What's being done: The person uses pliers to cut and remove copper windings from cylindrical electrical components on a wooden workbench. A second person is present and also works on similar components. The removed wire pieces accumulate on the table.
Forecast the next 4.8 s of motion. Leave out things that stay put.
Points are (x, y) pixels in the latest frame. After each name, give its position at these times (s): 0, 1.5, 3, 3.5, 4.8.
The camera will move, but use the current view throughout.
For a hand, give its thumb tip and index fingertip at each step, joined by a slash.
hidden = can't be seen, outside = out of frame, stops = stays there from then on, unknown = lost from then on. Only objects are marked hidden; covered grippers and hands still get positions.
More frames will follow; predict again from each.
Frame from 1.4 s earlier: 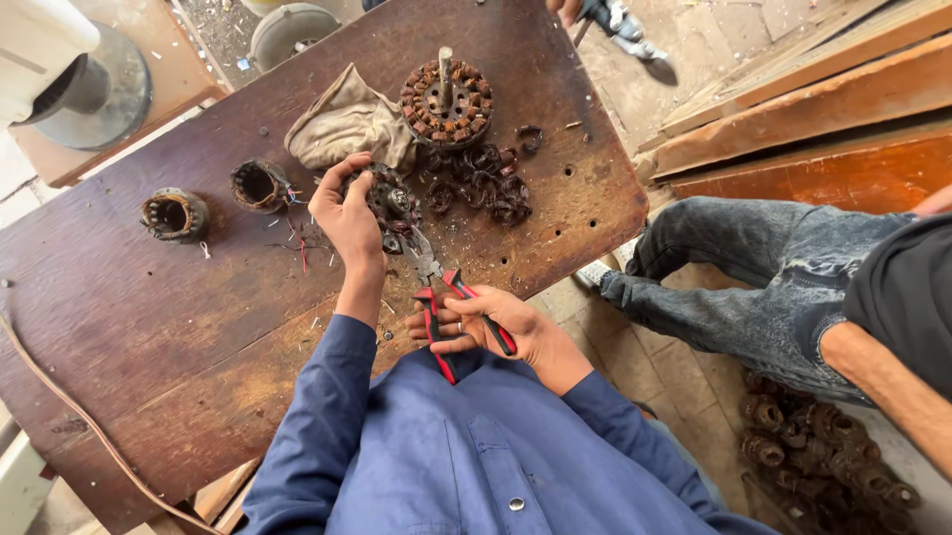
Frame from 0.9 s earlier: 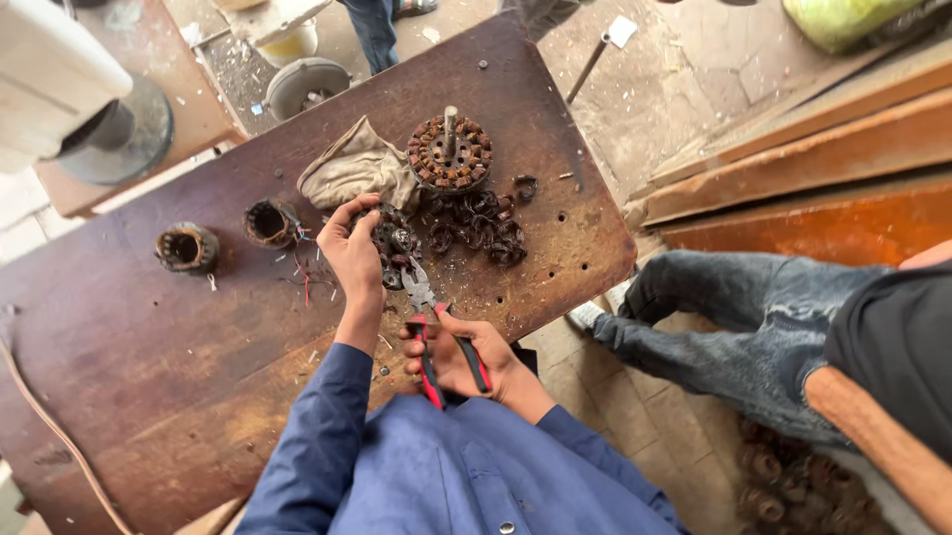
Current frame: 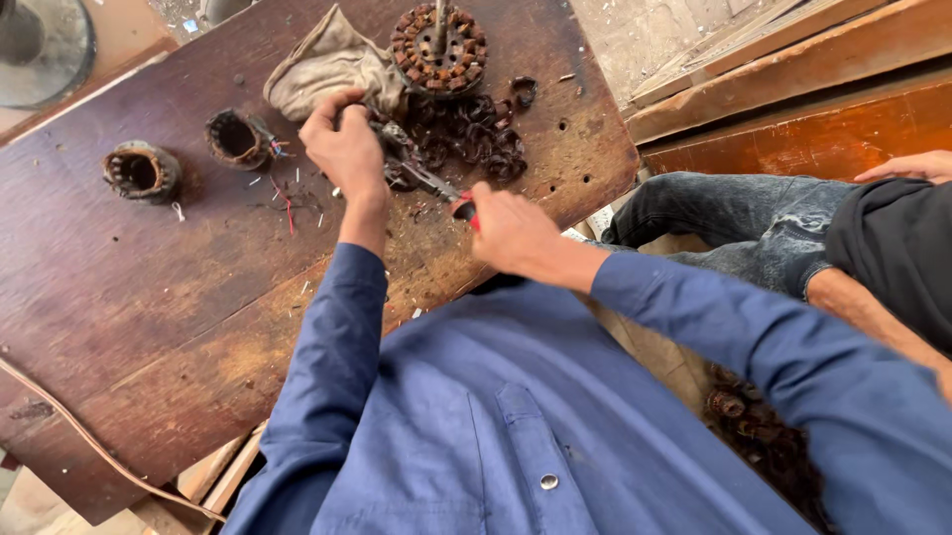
red and black handled pliers: (461, 202) (520, 240) (475, 243) (453, 252) (444, 262)
partly stripped disc stator with shaft: (388, 150) (399, 191) (404, 189) (398, 190) (406, 194)
left hand: (354, 113)/(360, 96) (374, 140)/(381, 124) (390, 136)/(383, 124) (393, 135)/(384, 124) (387, 141)/(386, 127)
right hand: (485, 221)/(490, 203) (507, 261)/(541, 206) (493, 268)/(470, 261) (477, 282)/(443, 274) (461, 289)/(440, 297)

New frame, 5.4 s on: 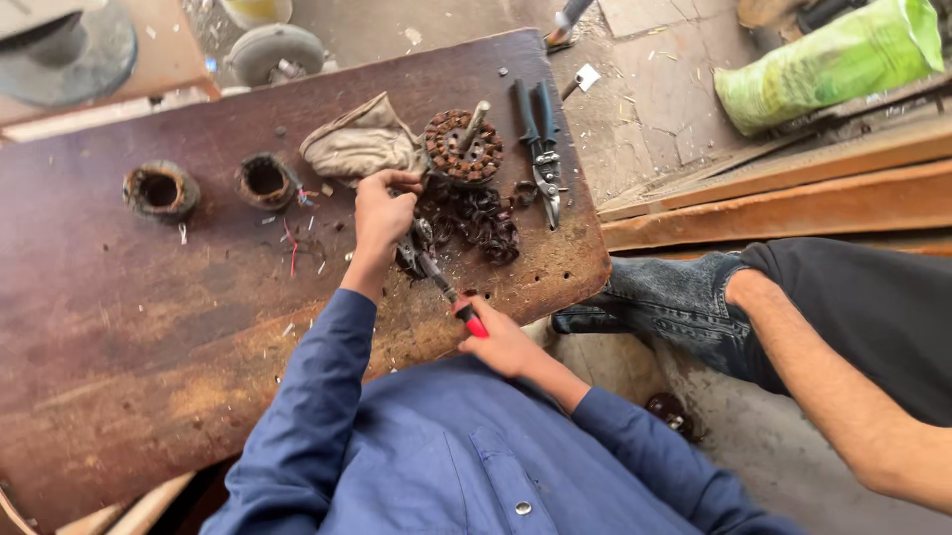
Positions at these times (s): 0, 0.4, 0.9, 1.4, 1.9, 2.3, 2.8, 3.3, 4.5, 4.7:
red and black handled pliers: (458, 302) (453, 304) (499, 267) (463, 303) (471, 301) (462, 303) (467, 301) (467, 298) (455, 300) (465, 288)
left hand: (407, 195)/(415, 179) (407, 193)/(413, 182) (398, 189)/(403, 178) (388, 186)/(389, 177) (402, 200)/(395, 188) (404, 199)/(399, 188) (405, 199)/(399, 189) (406, 202)/(400, 190) (402, 191)/(398, 179) (411, 191)/(408, 180)
right hand: (463, 338)/(452, 307) (450, 339)/(443, 324) (495, 318)/(472, 285) (460, 346)/(451, 319) (489, 341)/(461, 327) (486, 316)/(451, 318) (477, 319)/(458, 319) (481, 302)/(456, 317) (450, 316)/(436, 319) (473, 313)/(472, 291)

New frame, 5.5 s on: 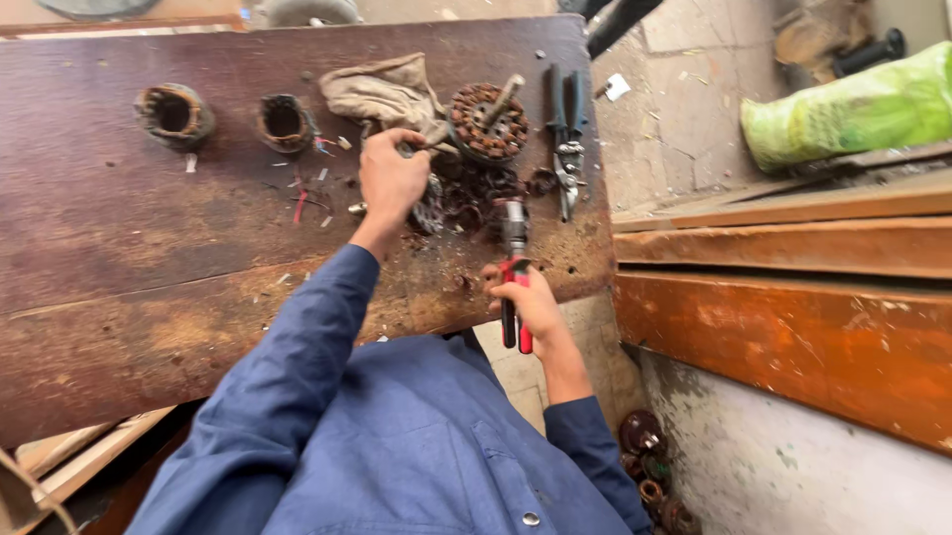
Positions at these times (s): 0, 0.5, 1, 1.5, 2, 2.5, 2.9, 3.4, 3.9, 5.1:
red and black handled pliers: (515, 263) (456, 286) (452, 277) (453, 277) (454, 275) (473, 261) (504, 262) (450, 280) (449, 276) (475, 261)
partly stripped disc stator with shaft: (424, 196) (422, 208) (425, 205) (426, 203) (425, 198) (440, 176) (424, 201) (427, 212) (429, 220) (431, 190)
left hand: (427, 156)/(425, 143) (422, 134)/(419, 131) (433, 141)/(429, 140) (437, 147)/(430, 147) (445, 144)/(436, 143) (453, 127)/(441, 132) (432, 136)/(424, 135) (439, 149)/(424, 142) (432, 158)/(431, 151) (447, 136)/(436, 140)
right hand: (498, 290)/(495, 258) (451, 325)/(445, 307) (456, 292)/(437, 283) (450, 286)/(438, 283) (449, 313)/(435, 308) (460, 301)/(448, 278) (490, 281)/(483, 259) (833, 247)/(813, 233) (782, 250)/(760, 226) (478, 291)/(456, 272)

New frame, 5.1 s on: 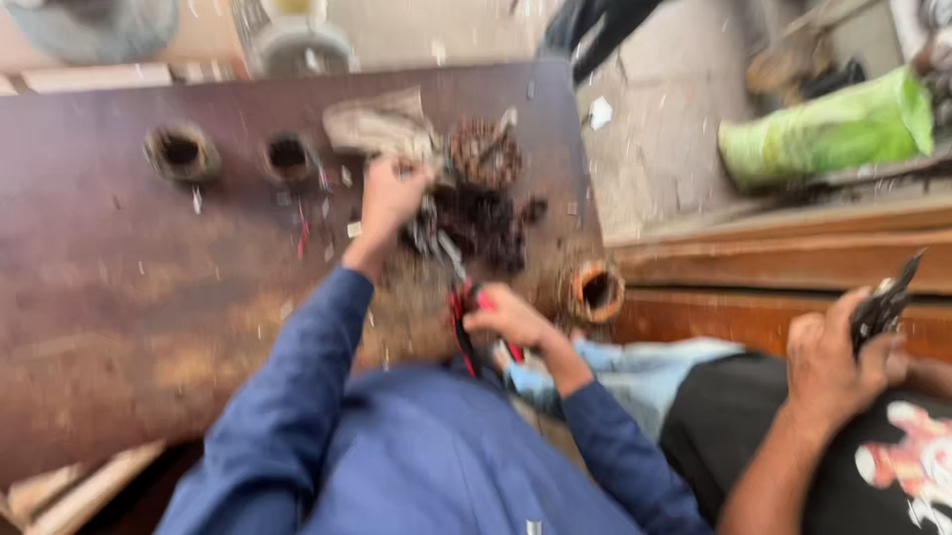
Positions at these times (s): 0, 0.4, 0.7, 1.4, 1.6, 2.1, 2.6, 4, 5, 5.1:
red and black handled pliers: (466, 291) (458, 298) (465, 297) (462, 307) (463, 313) (459, 316) (470, 326) (464, 310) stops
partly stripped disc stator with shaft: (421, 224) (421, 234) (417, 245) (424, 233) (422, 243) (422, 242) (429, 253) (422, 243) stops
left hand: (434, 173)/(424, 177) (431, 178)/(425, 175) (435, 190)/(431, 192) (422, 183)/(424, 181) (419, 188)/(423, 185) (420, 185)/(428, 182) (422, 189)/(430, 184) (418, 183)/(426, 180) (425, 183)/(432, 182) (428, 182)/(434, 180)
right hand: (470, 321)/(448, 302) (477, 319)/(449, 303) (485, 327)/(454, 316) (468, 342)/(452, 323) (471, 333)/(438, 330) (453, 348)/(446, 330) (477, 348)/(457, 337) (463, 315)/(453, 322) (468, 329)/(446, 327) (459, 332)/(443, 336)

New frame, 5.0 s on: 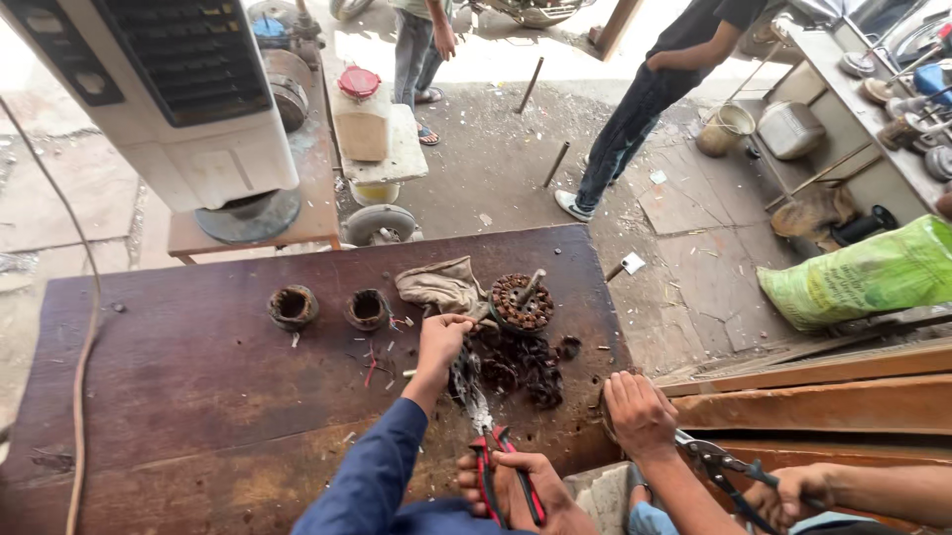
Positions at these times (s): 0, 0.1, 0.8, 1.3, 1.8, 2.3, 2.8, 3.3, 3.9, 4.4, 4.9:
red and black handled pliers: (488, 435) (489, 436) (496, 429) (522, 389) (520, 420) (502, 424) (525, 406) (495, 430) (502, 442) (500, 422) (488, 421)
left hand: (467, 324)/(474, 323) (469, 323)/(475, 321) (462, 312)/(471, 310) (454, 314)/(462, 310) (455, 299)/(452, 301) (465, 317)/(463, 314) (454, 310)/(460, 309) (455, 319)/(462, 316) (458, 332)/(465, 326) (459, 318)/(459, 321) (460, 312)/(467, 302)
right hand: (497, 452)/(477, 451) (489, 455)/(475, 460) (494, 455)/(499, 441) (512, 416)/(495, 408) (517, 447)/(508, 432) (509, 453)/(492, 442) (513, 444)/(499, 429) (507, 468)/(492, 471) (499, 456)/(496, 464) (488, 442)/(497, 453) (491, 445)/(465, 432)

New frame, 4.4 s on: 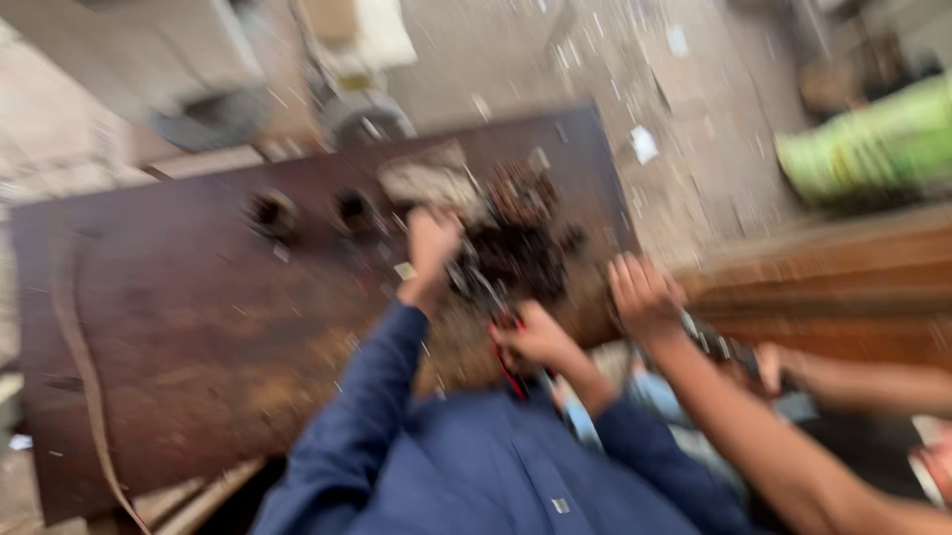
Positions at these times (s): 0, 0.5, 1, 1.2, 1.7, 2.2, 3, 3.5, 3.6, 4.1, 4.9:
red and black handled pliers: (503, 314) (490, 314) (508, 298) (508, 299) (498, 316) (505, 315) (542, 336) (518, 322) (518, 319) (511, 319) (497, 310)
partly stripped disc stator with shaft: (460, 270) (451, 254) (450, 247) (462, 248) (460, 249) (453, 252) (461, 255) (466, 257) (465, 260) (462, 261) (456, 248)
left hand: (453, 212)/(453, 215) (454, 205)/(460, 193) (435, 208)/(440, 203) (446, 201)/(439, 196) (458, 206)/(460, 198) (448, 212)/(463, 207) (444, 197)/(442, 199) (462, 216)/(458, 213) (462, 215)/(460, 212) (458, 213)/(463, 211) (449, 197)/(459, 191)
right hand: (491, 332)/(501, 342) (495, 337)/(467, 326) (505, 325)/(484, 302) (490, 325)/(482, 314) (499, 340)/(486, 324) (511, 342)/(487, 325) (535, 363)/(530, 339) (531, 353)/(508, 336) (535, 348)/(513, 336) (511, 333)/(512, 336) (521, 330)/(487, 319)

